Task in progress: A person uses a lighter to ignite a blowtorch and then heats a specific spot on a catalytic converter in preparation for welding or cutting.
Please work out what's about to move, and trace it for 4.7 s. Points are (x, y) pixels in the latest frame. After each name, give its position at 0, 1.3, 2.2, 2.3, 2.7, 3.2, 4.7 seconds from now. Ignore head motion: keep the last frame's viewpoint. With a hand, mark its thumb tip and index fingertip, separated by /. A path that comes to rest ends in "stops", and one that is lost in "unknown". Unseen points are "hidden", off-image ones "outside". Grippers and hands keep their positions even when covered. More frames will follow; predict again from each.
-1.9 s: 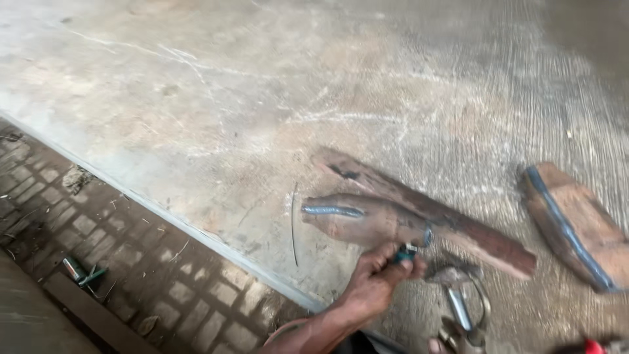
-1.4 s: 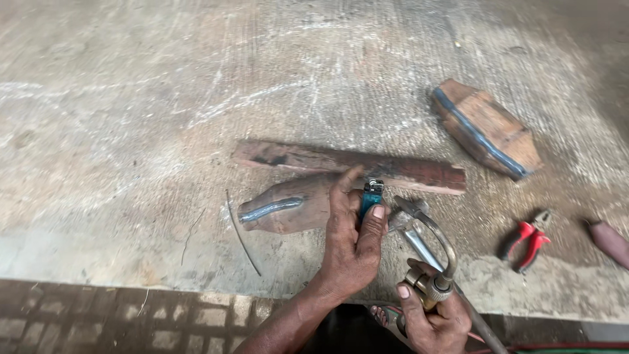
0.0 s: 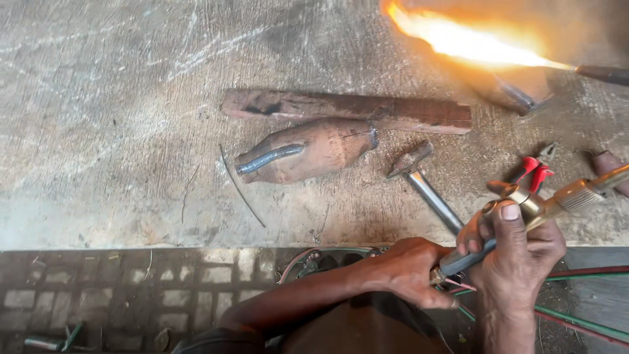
brass blowtorch with curved neck: (560, 203) (485, 185) (467, 181) (466, 179) (449, 193) (422, 203) (415, 213)
left hand: (453, 310)/(454, 280) (432, 290)/(423, 281) (431, 282)/(420, 279) (443, 280)/(429, 268) (396, 291)/(377, 265) (396, 282)/(398, 263) (403, 278)/(401, 268)
right hand: (510, 209)/(492, 193) (451, 187)/(440, 186) (436, 204)/(428, 185) (434, 198)/(428, 184) (422, 211)/(412, 202) (395, 212)/(384, 209) (385, 215)/(379, 213)

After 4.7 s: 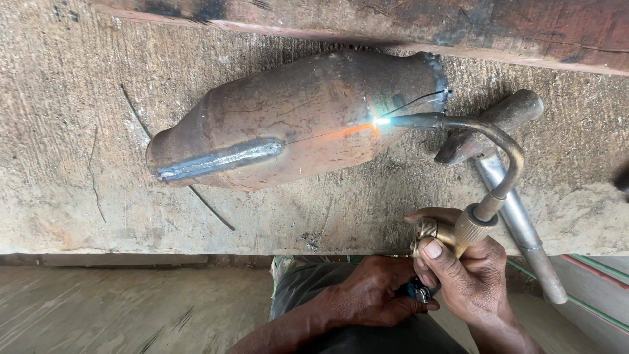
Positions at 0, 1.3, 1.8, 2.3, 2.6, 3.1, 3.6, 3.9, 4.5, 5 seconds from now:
right hand: (428, 246)/(413, 221) (422, 243)/(410, 221) (420, 244)/(410, 220) (418, 244)/(410, 221) stops

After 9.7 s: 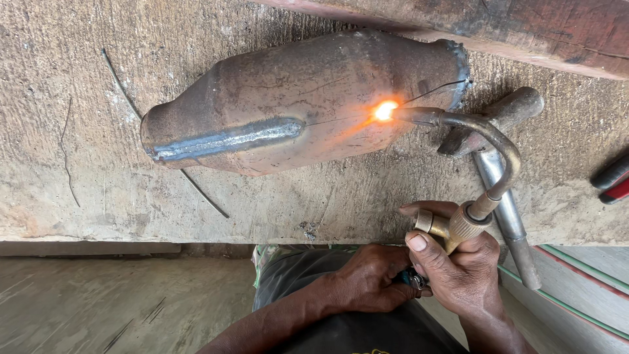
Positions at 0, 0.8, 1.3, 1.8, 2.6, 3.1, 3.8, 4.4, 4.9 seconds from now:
blue disposable lighter: (406, 276) (404, 277) (405, 277) (372, 278) (49, 253) (51, 247) (29, 191) stops
left hand: (428, 298)/(424, 280) (427, 300)/(425, 280) (427, 299)/(421, 283) (396, 302)/(406, 255) (52, 227)/(50, 226) (55, 219)/(51, 219) (18, 202)/(46, 233) (23, 209)/(39, 217) (19, 207)/(36, 222)

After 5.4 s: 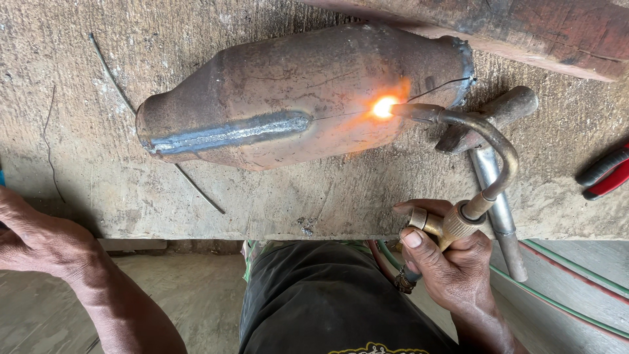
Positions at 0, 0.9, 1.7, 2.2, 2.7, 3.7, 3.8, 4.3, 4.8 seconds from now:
blue disposable lighter: (2, 178) outside outside outside outside outside outside outside outside
brass blowtorch with curved neck: (461, 220) (461, 219) (460, 220) (458, 220) (458, 221) (456, 219) (455, 219) (481, 233) (526, 240)
left hand: outside/(12, 202) outside/(8, 197) outside/(7, 196) outside/(4, 192) outside/(6, 195) outside outside outside outside
right hand: (409, 235)/(401, 212) (409, 233)/(401, 212) (408, 233)/(401, 213) (408, 233)/(401, 213) (406, 233)/(401, 214) (406, 233)/(398, 213) (405, 231)/(398, 213) (431, 258)/(409, 225) (463, 283)/(431, 234)

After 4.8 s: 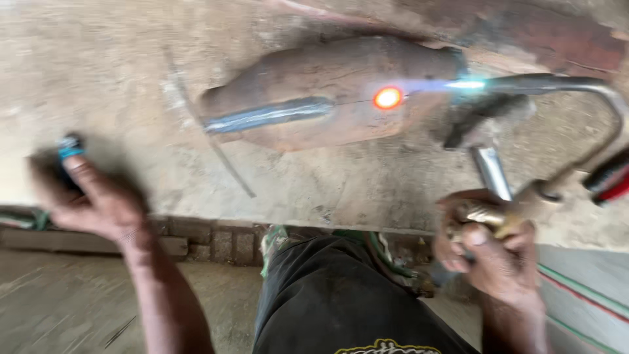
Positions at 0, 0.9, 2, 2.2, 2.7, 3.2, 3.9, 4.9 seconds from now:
blue disposable lighter: (72, 160) (86, 163) stops
brass blowtorch with curved neck: (526, 205) (483, 204) (499, 202) (500, 202) (498, 199) (502, 215) (472, 194) (464, 199)
left hand: (71, 164)/(36, 164) (93, 162)/(42, 165) (414, 313)/(428, 270) (422, 309)/(428, 284) (420, 306)/(423, 281) (417, 313)/(424, 288) (414, 301)/(418, 283) (231, 214)/(230, 233)
right hand: (471, 241)/(444, 207) (440, 234)/(414, 211) (460, 236)/(426, 213) (460, 237)/(428, 214) (456, 235)/(425, 213) (474, 248)/(445, 211) (444, 249)/(420, 211) (420, 235)/(422, 213)

